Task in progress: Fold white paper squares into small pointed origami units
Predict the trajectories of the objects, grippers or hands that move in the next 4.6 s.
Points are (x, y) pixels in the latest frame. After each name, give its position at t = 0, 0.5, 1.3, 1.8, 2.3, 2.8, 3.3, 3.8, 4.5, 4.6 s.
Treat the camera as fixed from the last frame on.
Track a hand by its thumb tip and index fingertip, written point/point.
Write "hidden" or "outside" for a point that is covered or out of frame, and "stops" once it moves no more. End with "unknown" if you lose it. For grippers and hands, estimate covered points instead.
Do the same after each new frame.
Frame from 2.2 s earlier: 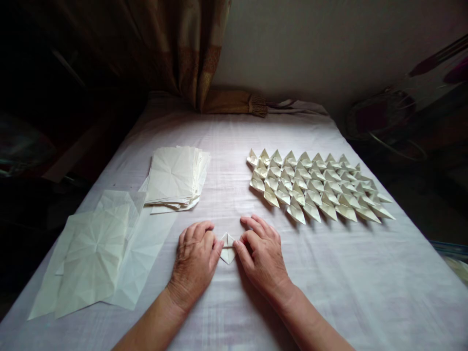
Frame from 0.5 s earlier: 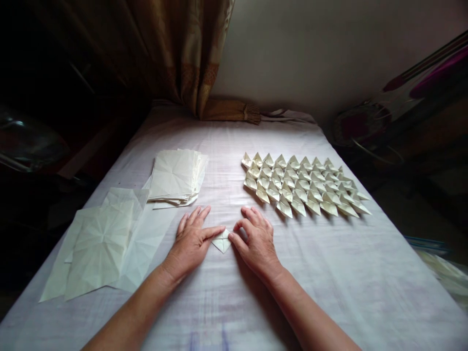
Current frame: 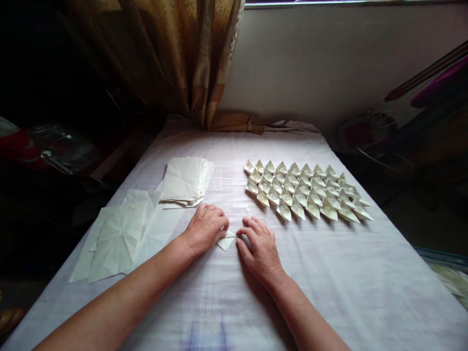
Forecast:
left hand: (225, 232)/(227, 231) (224, 230)/(224, 233) (219, 244)/(222, 245) (220, 240)/(219, 243) (220, 238)/(218, 240) (220, 238)/(218, 240) (220, 238)/(218, 240) (215, 238)/(214, 239) (221, 239)/(220, 238) (221, 241)/(221, 241)
right hand: (241, 239)/(238, 235) (238, 238)/(238, 229) (231, 245)/(228, 247) (237, 240)/(238, 247) (237, 238)/(238, 243) (234, 239)/(238, 243) (232, 241)/(235, 237) (238, 242)/(240, 237) (230, 239)/(227, 232) (230, 239)/(228, 234)

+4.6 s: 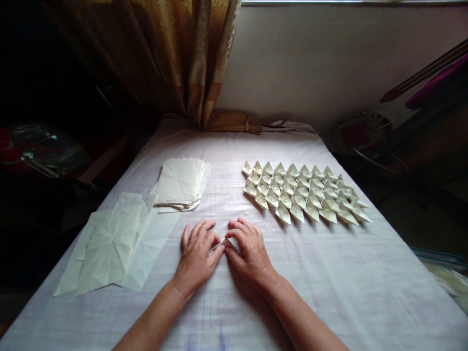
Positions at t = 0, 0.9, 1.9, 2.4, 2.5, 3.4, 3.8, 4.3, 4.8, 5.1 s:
small folded white paper piece: (226, 243) (227, 234) (225, 234) (226, 236) (227, 236) (224, 228) (222, 221) (222, 221) (224, 223) (225, 225)
left hand: (219, 246)/(218, 246) (219, 234)/(225, 231) (223, 235)/(225, 238) (226, 236)/(225, 244) (226, 235)/(226, 242) (224, 226)/(221, 229) (221, 217)/(217, 221) (224, 220)/(225, 227) (227, 229)/(227, 235) (221, 221)/(222, 228)
right hand: (228, 245)/(226, 239) (237, 234)/(233, 232) (235, 235)/(232, 237) (231, 236)/(230, 241) (231, 236)/(230, 241) (229, 229)/(228, 233) (226, 221)/(223, 228) (232, 219)/(228, 231) (228, 222)/(229, 229) (228, 223)/(228, 228)

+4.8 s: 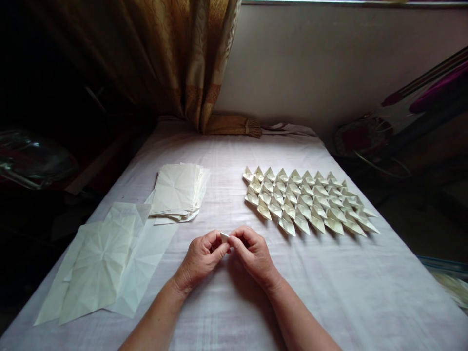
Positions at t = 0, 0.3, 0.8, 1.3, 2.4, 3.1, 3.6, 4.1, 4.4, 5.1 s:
left hand: (229, 244)/(228, 250) (222, 236)/(224, 242) (227, 241)/(228, 248) (227, 242)/(226, 251) (229, 242)/(222, 254) (223, 235)/(222, 237) (223, 242)/(225, 232) (223, 234)/(224, 237) (223, 234)/(224, 235) (222, 238)/(224, 233)
right hand: (230, 237)/(231, 244) (230, 238)/(230, 242) (233, 235)/(235, 241) (237, 233)/(235, 241) (231, 240)/(232, 251) (232, 237)/(228, 234) (232, 233)/(230, 234) (232, 234)/(231, 240) (229, 238)/(227, 242) (226, 241)/(223, 242)

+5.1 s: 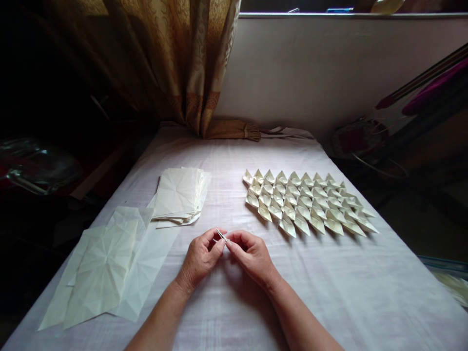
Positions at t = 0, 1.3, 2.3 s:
right hand: (228, 243)/(225, 245) (234, 242)/(229, 242) (236, 233)/(236, 240)

